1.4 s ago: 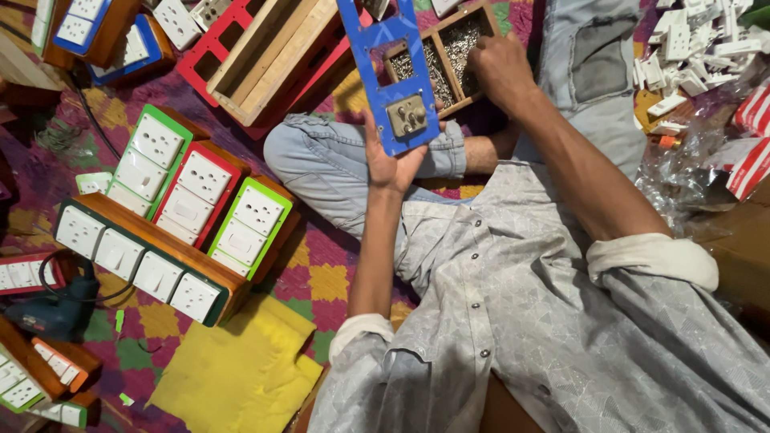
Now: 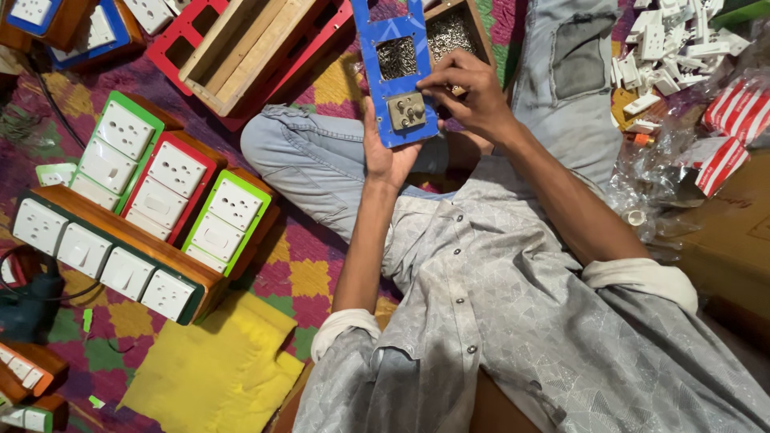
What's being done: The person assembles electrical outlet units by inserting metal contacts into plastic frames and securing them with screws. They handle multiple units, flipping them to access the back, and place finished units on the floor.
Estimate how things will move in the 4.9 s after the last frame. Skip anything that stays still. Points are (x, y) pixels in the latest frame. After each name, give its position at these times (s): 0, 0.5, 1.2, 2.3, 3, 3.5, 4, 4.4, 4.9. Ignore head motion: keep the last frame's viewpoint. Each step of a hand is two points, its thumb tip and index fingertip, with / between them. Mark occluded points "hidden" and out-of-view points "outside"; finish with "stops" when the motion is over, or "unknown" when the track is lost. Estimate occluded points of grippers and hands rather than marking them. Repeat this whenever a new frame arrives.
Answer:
blue faceplate with white socket: (395, 51) (394, 52) (389, 51) (381, 53) (412, 38) (368, 48) stops
left hand: (363, 102)/(405, 86) (361, 102)/(403, 84) (357, 103)/(396, 83) (354, 105)/(394, 86) (418, 120)/(388, 81) (405, 111)/(400, 94) (404, 116)/(395, 99) stops
right hand: (430, 93)/(421, 83) (428, 92)/(425, 81) (430, 100)/(430, 85) (426, 103)/(422, 87) (423, 116)/(425, 74) (427, 97)/(424, 77) (421, 94)/(420, 85) (421, 89)/(422, 82) (417, 80)/(424, 70)

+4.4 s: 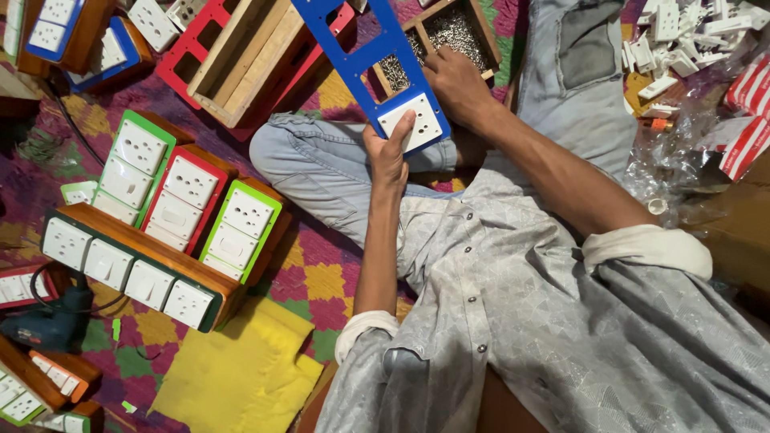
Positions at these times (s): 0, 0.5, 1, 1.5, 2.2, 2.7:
blue faceplate with white socket: (367, 57) (366, 53) (364, 51) (373, 53) (339, 41) (376, 126)
left hand: (410, 115)/(403, 101) (406, 113)/(401, 100) (407, 110)/(402, 100) (418, 111)/(409, 94) (402, 108)/(366, 87) (423, 164)/(438, 102)
right hand: (426, 87)/(426, 79) (421, 78)/(427, 67) (450, 65)/(442, 61) (433, 101)/(435, 96) (431, 87)/(432, 91) (450, 86)/(453, 89)

